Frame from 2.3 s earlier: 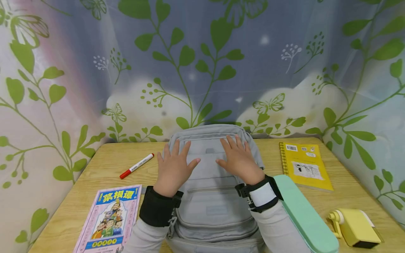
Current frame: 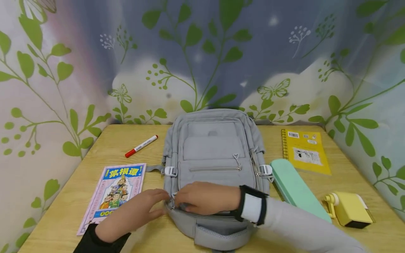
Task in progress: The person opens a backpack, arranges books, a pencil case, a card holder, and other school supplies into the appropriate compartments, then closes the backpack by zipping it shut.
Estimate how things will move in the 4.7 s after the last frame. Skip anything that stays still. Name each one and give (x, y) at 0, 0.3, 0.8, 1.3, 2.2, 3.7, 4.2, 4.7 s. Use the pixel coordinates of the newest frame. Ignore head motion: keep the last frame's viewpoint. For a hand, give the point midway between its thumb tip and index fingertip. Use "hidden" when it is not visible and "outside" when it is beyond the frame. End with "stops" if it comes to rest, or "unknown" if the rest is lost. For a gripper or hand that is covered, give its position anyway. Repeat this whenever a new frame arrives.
left hand: (172, 201) (169, 204) (173, 204) (172, 204) (215, 216) (217, 233) (213, 225) (214, 209)
right hand: (186, 203) (176, 201) (188, 207) (239, 212) (254, 216) (265, 156) (248, 206) (250, 200)

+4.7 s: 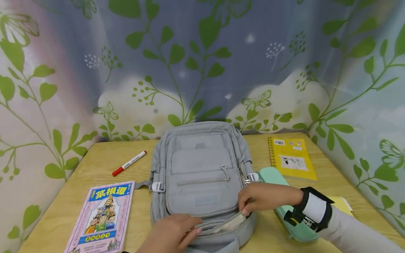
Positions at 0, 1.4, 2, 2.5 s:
yellow book: (292, 157) hidden hidden (288, 127)
left hand: (204, 222) (193, 167) (195, 171) (192, 164)

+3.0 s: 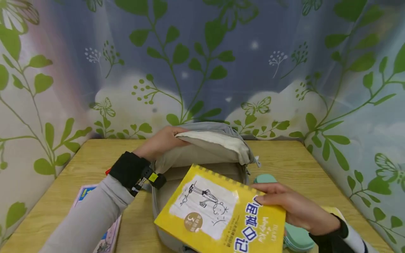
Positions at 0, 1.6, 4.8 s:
gray backpack: (202, 172) (203, 185) (203, 187)
yellow book: (223, 214) (184, 182) (184, 182)
pink illustrated book: (89, 200) (89, 200) (107, 240)
left hand: (194, 138) (200, 149) (100, 225)
right hand: (246, 187) (181, 199) (215, 154)

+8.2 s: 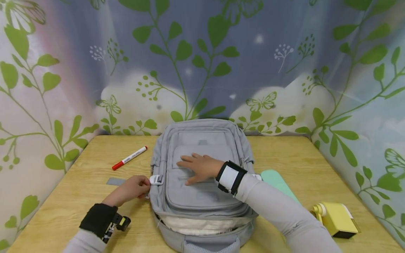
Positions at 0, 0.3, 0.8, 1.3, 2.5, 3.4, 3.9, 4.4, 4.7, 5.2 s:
left hand: (153, 186) (151, 192) (156, 224) (197, 241) (198, 231) (185, 232) (180, 233) (185, 222) (201, 193) (218, 172)
right hand: (183, 171) (182, 172) (182, 172) (181, 172) (202, 245) (257, 224) (260, 181) (255, 177) (247, 186) (252, 181)

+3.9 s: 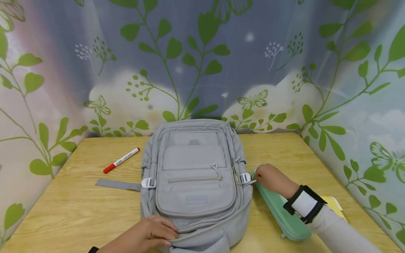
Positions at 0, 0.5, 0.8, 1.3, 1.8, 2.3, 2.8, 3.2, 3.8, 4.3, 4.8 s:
left hand: (176, 235) (180, 223) (196, 192) (213, 171) (215, 167) (216, 167) (214, 167) (195, 210) (190, 228) (186, 225) (144, 199)
right hand: (254, 178) (249, 174) (241, 183) (246, 178) (249, 205) (213, 232) (200, 229) (223, 213) (217, 217) (213, 206) (215, 206)

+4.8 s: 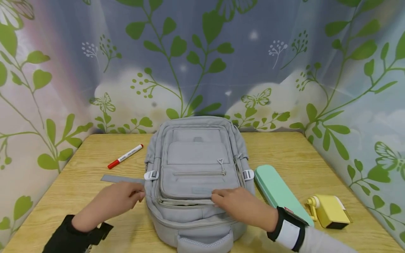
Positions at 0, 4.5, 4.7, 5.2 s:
yellow crank pencil sharpener: (330, 211) (180, 152) (181, 154) hidden
left hand: (147, 194) (182, 137) (181, 140) (180, 150)
right hand: (217, 202) (185, 167) (198, 185) (226, 154)

